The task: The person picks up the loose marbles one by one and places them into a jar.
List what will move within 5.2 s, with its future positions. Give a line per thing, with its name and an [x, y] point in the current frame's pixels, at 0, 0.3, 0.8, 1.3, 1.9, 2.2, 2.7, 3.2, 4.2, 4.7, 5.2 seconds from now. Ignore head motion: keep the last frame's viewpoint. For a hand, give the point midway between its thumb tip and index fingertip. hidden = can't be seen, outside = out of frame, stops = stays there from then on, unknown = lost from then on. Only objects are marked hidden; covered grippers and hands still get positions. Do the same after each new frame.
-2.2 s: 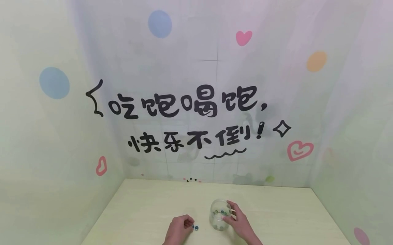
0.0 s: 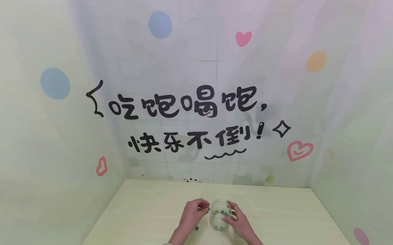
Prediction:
dark teal glass marble: [208, 209] [211, 208] [215, 208] [217, 208] hidden hidden hidden hidden hidden hidden hidden
left hand: [204, 208] [206, 207] [210, 207] [212, 207] [205, 207] [202, 209] [197, 213] [195, 217] [195, 222] [195, 225] [195, 226]

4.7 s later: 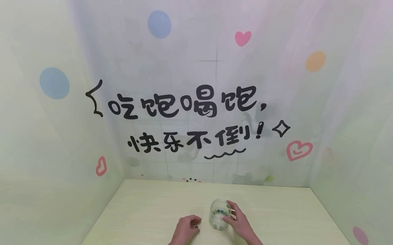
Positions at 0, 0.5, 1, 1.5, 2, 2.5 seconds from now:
blue-green glass marble: [196, 227] [196, 227] [197, 227] [197, 226] [199, 221] [200, 215]
left hand: [195, 224] [195, 225] [195, 225] [194, 225] [195, 219] [197, 211]

